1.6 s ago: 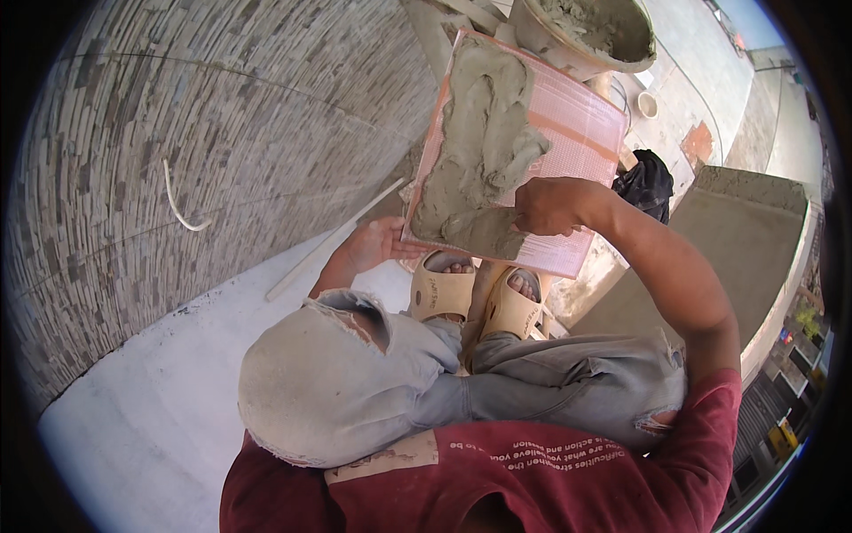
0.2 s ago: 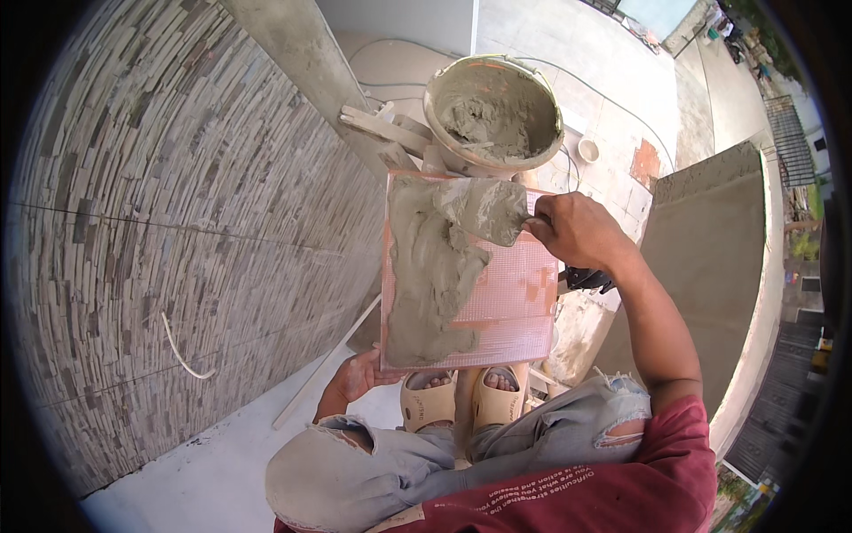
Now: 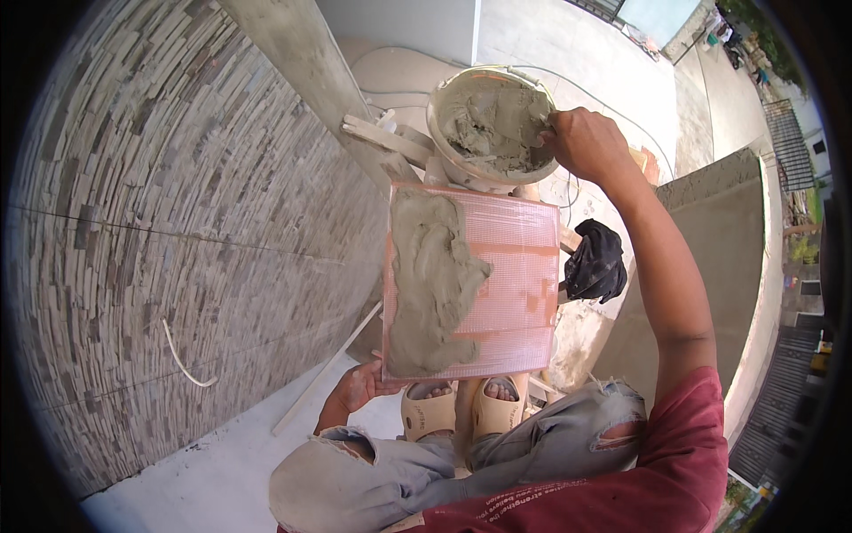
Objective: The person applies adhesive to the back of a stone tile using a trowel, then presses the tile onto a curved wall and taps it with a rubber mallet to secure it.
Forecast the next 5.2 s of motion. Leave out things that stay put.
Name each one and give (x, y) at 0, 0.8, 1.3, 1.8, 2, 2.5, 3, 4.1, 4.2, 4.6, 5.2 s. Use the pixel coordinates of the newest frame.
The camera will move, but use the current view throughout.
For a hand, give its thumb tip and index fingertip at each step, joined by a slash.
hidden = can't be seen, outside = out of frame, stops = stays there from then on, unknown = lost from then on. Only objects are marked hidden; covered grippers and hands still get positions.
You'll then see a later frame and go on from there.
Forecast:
wooden-handled trowel: (530, 123) (485, 140) (492, 136) (537, 209) (517, 247) (514, 265) (501, 261) (560, 261) (557, 255) (539, 254) (557, 260)
left hand: (378, 360)/(398, 365) (380, 360)/(399, 367) (378, 360)/(398, 367) (376, 350)/(398, 350) stops
right hand: (546, 143)/(560, 141) (493, 140)/(499, 148) (500, 129)/(517, 144) (566, 241)/(570, 237) (536, 280)/(543, 269) (524, 283)/(530, 297) (518, 278)/(526, 283) (568, 279)/(577, 280) (565, 271)/(571, 274) (541, 265)/(549, 273) (564, 271)/(566, 283)

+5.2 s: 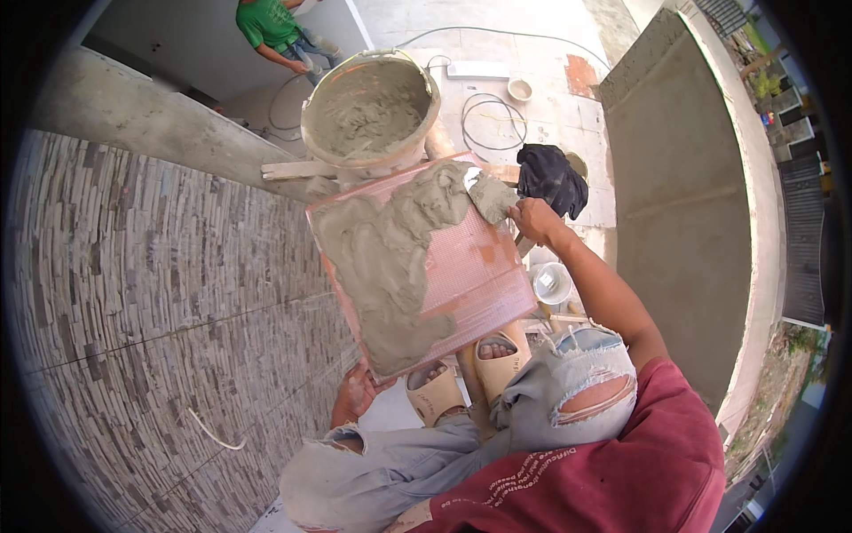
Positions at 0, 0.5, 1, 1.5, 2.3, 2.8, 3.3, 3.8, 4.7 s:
wooden-handled trowel: (498, 201) (492, 196) (466, 210) (417, 227) (407, 230) (429, 216) (434, 205) (475, 221) (400, 89)
right hand: (508, 209)/(519, 219) (506, 199)/(510, 220) (484, 219)/(483, 238) (426, 234)/(439, 251) (420, 240)/(434, 256) (446, 224)/(462, 225) (456, 217)/(461, 218) (490, 222)/(506, 240) (418, 93)/(428, 88)

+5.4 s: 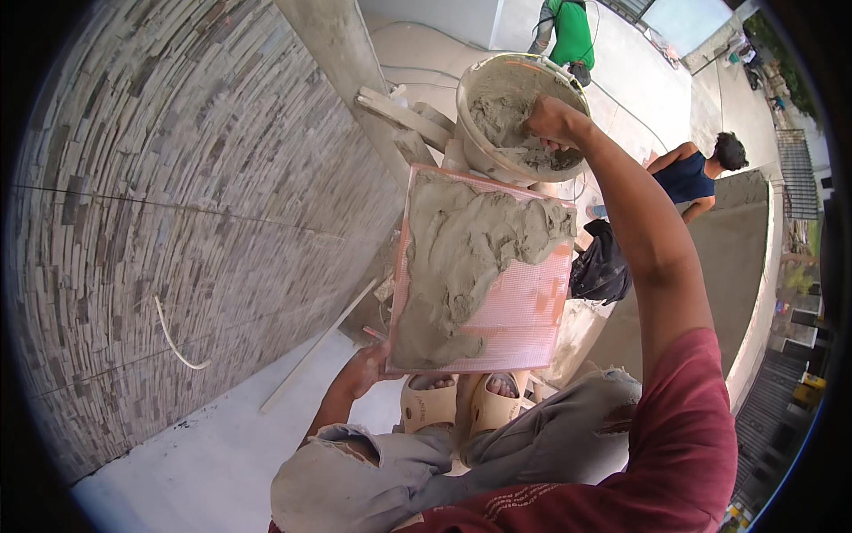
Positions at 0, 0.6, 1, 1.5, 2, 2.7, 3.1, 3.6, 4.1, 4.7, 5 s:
square terracotta-backed tile: (483, 274) (477, 274) (478, 274) (476, 274) (470, 275) (466, 270) (466, 273) (473, 275) stops
wooden-handled trowel: (516, 129) (557, 233) (539, 311) (536, 346) (545, 341) (561, 347) (536, 359) (586, 352) (548, 358) (539, 385) (499, 369)
left hand: (385, 340)/(398, 344) (380, 334)/(395, 339) (378, 332)/(392, 336) (375, 330)/(391, 336) (369, 328)/(382, 335) (367, 325)/(378, 333) (367, 328)/(378, 337) (375, 328)/(387, 336) stops
right hand: (527, 127)/(539, 139) (591, 270)/(585, 263) (551, 355)/(555, 342) (559, 360)/(565, 361) (564, 356)/(566, 356) (549, 370)/(557, 365) (515, 372)/(517, 370) (571, 390)/(579, 383) (567, 377)/(576, 382) (565, 394)/(555, 412) (527, 376)/(523, 396)

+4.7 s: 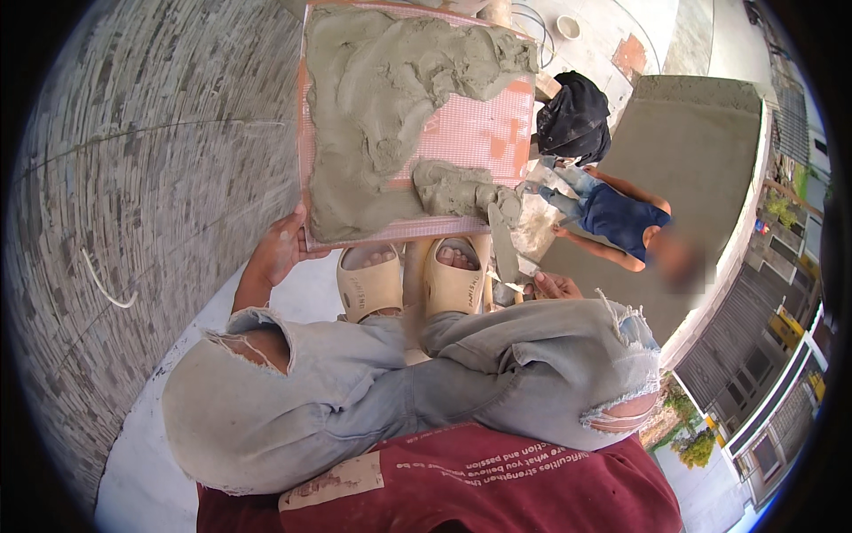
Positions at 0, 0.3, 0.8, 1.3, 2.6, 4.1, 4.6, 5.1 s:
wooden-handled trowel: (506, 256) (451, 235) (502, 232) (502, 209) outside (529, 111) (462, 188) (474, 206)
right hand: (538, 269)/(528, 290) (487, 244)/(485, 269) (524, 255)/(536, 255) (523, 254)/(533, 246) outside (556, 158)/(559, 152) (495, 206)/(501, 225) (503, 220)/(508, 241)

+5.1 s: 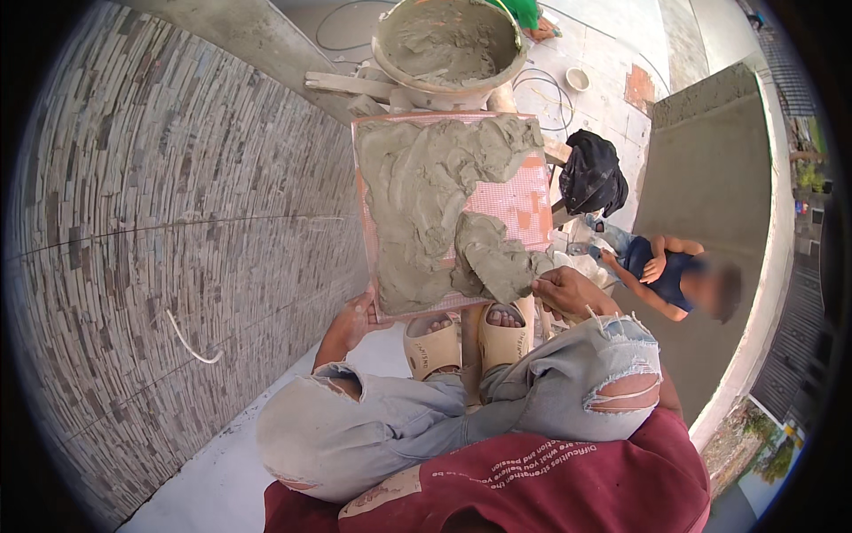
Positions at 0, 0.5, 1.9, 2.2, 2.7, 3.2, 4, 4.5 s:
wooden-handled trowel: (510, 276) (474, 283) (502, 261) (495, 226) (540, 266) (532, 250) (544, 273) (547, 214)
right hand: (534, 284)/(542, 302) (502, 292)/(515, 312) (527, 289)/(535, 281) (516, 257)/(527, 253) (562, 299)/(570, 294) (551, 281)/(562, 281) (566, 293)/(574, 297) (565, 242)/(573, 242)

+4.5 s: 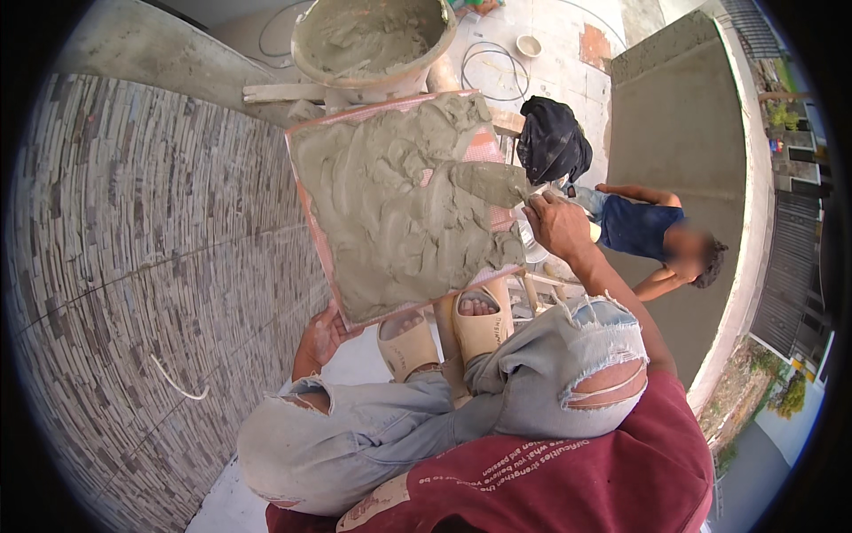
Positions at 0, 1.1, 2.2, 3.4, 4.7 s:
wooden-handled trowel: (503, 185) (522, 196) (537, 220) (478, 187) (501, 171)
right hand: (527, 211)/(537, 209) (549, 217)/(555, 214) (565, 235)/(563, 250) (503, 196)/(518, 215) (526, 181)/(523, 195)

